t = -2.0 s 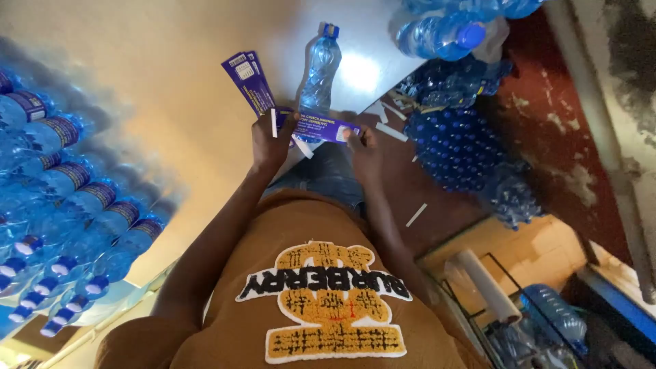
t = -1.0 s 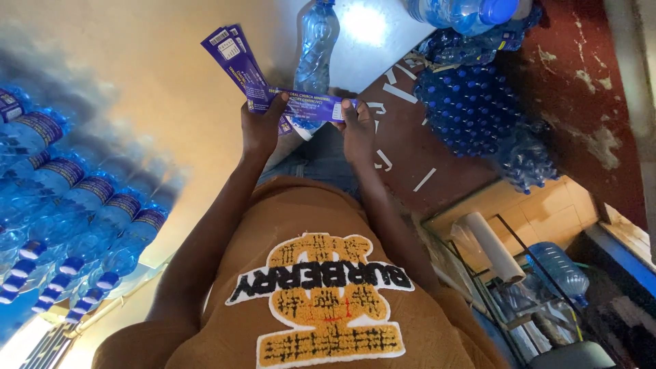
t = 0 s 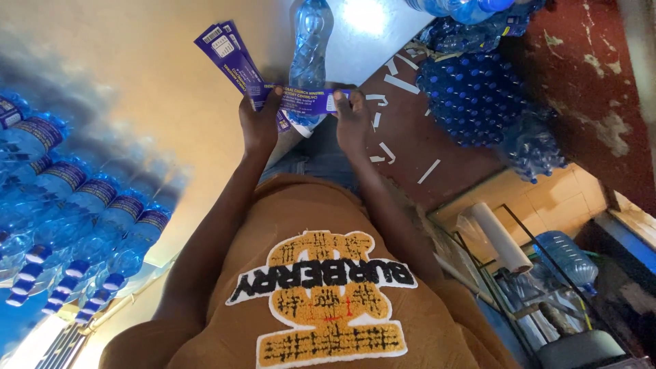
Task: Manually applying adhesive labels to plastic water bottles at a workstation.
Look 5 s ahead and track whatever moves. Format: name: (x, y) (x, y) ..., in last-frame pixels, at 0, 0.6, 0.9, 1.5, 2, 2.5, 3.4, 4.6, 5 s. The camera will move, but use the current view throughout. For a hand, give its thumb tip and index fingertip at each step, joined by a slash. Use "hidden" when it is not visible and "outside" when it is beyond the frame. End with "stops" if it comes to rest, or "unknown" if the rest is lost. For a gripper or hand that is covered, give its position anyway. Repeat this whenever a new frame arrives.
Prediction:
clear blue water bottle: (309, 57) (277, 52) (263, 48) (276, 67) (335, 158) (316, 164) (54, 173) stops
purple adhesive label: (303, 100) (279, 93) (264, 85) (253, 108) (284, 168) (273, 176) hidden hidden hidden
left hand: (281, 85)/(278, 88) (262, 74)/(260, 72) (253, 80)/(259, 78) (235, 90)/(220, 83) (302, 183)/(268, 140) (298, 190)/(258, 157) (81, 146)/(52, 170) (40, 58)/outside (20, 48)/outside
right hand: (337, 90)/(335, 92) (301, 80)/(294, 81) (275, 88)/(275, 71) (290, 53)/(267, 23) (454, 87)/(333, 56) (431, 79)/(316, 59) (249, 104)/(263, 66) (262, 77)/(268, 55) (259, 78)/(268, 59)

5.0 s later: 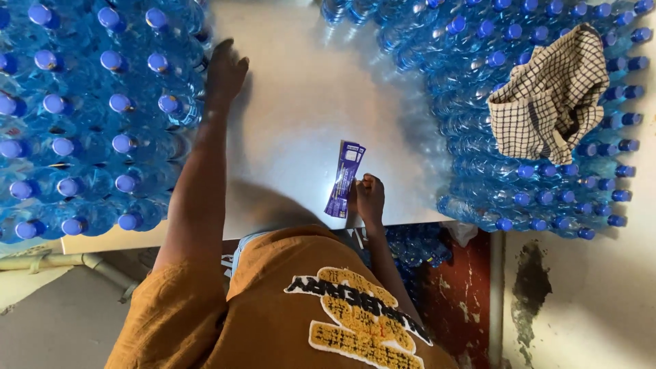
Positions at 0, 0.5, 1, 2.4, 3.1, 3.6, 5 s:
purple adhesive label: hidden hidden hidden (359, 175) (377, 192) (349, 136) (408, 260)
left hand: (246, 55)/(232, 35) (242, 39)/(217, 20) (240, 113)/(232, 92) (374, 158)/(383, 158) (389, 179)/(391, 179) (328, 107)/(327, 103) (435, 263)/(436, 251)
right hand: (358, 178)/(363, 174) (358, 179)/(363, 175) (353, 178)/(361, 173) (386, 166)/(382, 162) (397, 187)/(403, 180) (369, 233)/(377, 224) (423, 265)/(424, 263)

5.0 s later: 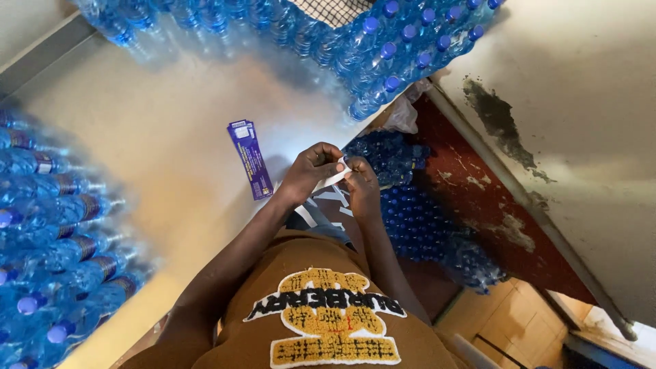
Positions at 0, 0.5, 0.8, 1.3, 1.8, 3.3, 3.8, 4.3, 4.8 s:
clear blue water bottle: (372, 99) (372, 99) (372, 99) (372, 99) (372, 99) (383, 99) (304, 134) (308, 122) (308, 122)
purple adhesive label: (328, 179) (341, 181) (354, 179) (374, 173) (356, 184) (437, 172) (340, 128) (306, 148) (303, 153)
left hand: (344, 164)/(341, 153) (357, 165)/(353, 158) (371, 159)/(365, 154) (388, 179)/(384, 165) (366, 180)/(362, 172) (387, 110)/(371, 87) (317, 145)/(296, 136) (298, 141)/(293, 141) (297, 143)/(290, 149)
right hand: (347, 173)/(348, 171) (365, 170)/(363, 173) (366, 165)/(366, 171) (376, 180)/(376, 178) (360, 189)/(358, 179) (464, 184)/(458, 188) (366, 147)/(376, 141) (334, 152)/(341, 145) (328, 151)/(326, 158)

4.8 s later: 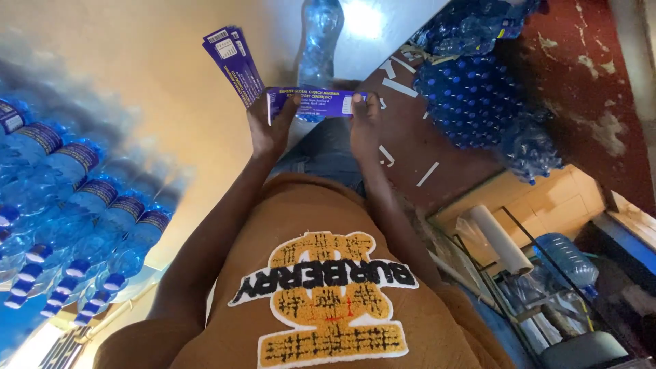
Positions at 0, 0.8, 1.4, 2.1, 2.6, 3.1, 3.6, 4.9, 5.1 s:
clear blue water bottle: (317, 53) (317, 53) (317, 53) (275, 62) (260, 51) (223, 139) (252, 232) (137, 208) (106, 212)
purple adhesive label: (316, 104) (317, 99) (317, 98) (280, 95) (238, 89) (198, 168) (249, 234) hidden hidden
left hand: (305, 93)/(295, 100) (303, 81)/(295, 89) (299, 82)/(296, 89) (269, 96)/(273, 88) (244, 85)/(242, 91) (224, 180)/(210, 129) (221, 223)/(217, 194) (158, 170)/(123, 187) (129, 180)/(98, 208)
right hand: (355, 94)/(351, 102) (359, 96)/(357, 105) (351, 92)/(348, 100) (305, 74)/(291, 82) (244, 49)/(260, 23) (264, 113)/(190, 52) (368, 154)/(234, 144) (139, 233)/(99, 196) (163, 162)/(149, 124)

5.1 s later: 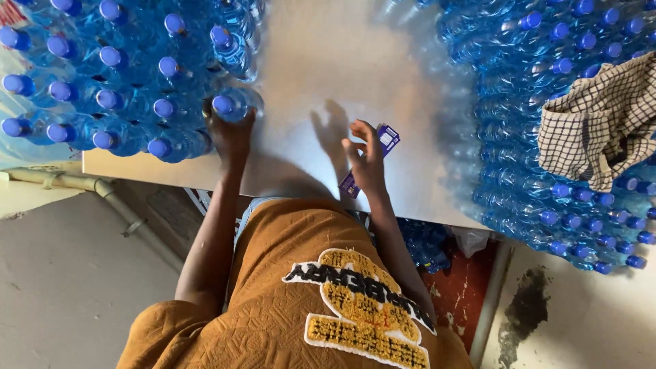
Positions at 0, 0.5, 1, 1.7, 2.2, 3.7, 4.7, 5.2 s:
clear blue water bottle: (234, 107) (233, 86) stops
purple adhesive label: hidden (367, 163) (389, 164) (389, 146) (403, 158) (430, 168) (427, 182) (626, 225)
white backing paper strip: hidden hidden hidden hidden hidden hidden (414, 157) (297, 192)
left hand: (254, 110)/(215, 95) (259, 127)/(232, 114) (316, 138)/(307, 122) (367, 155)/(370, 142) (408, 143)/(410, 142) (422, 161)/(422, 163) (419, 140)/(412, 143) (354, 107)/(346, 89)
right hand: (344, 141)/(356, 121) (378, 143)/(399, 139) (404, 142)/(404, 141) (388, 156)/(386, 157) (422, 164)/(415, 164) (433, 200)/(447, 194) (463, 203)/(471, 194) (591, 273)/(588, 261)

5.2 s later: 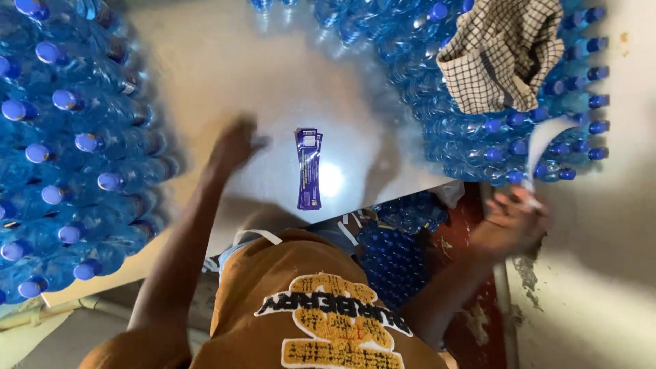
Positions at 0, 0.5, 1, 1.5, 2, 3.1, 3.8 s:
clear blue water bottle: hidden (256, 36) (247, 120) (249, 109) (249, 109) (249, 109) (227, 124)
purple adhesive label: (540, 149) (354, 109) (268, 115) (259, 147) (259, 148) (252, 152) (236, 159)
left hand: (266, 132)/(253, 117) (269, 20)/(244, 5) (258, 139)/(244, 127) (246, 138)/(243, 146) (242, 141)/(240, 142) (233, 145)/(233, 147) (242, 164)/(240, 166)
right hand: (527, 207)/(523, 196) (370, 138)/(393, 126) (304, 129)/(314, 109) (285, 140)/(290, 138) (285, 137)/(286, 141) (269, 138)/(269, 142) (244, 150)/(240, 146)

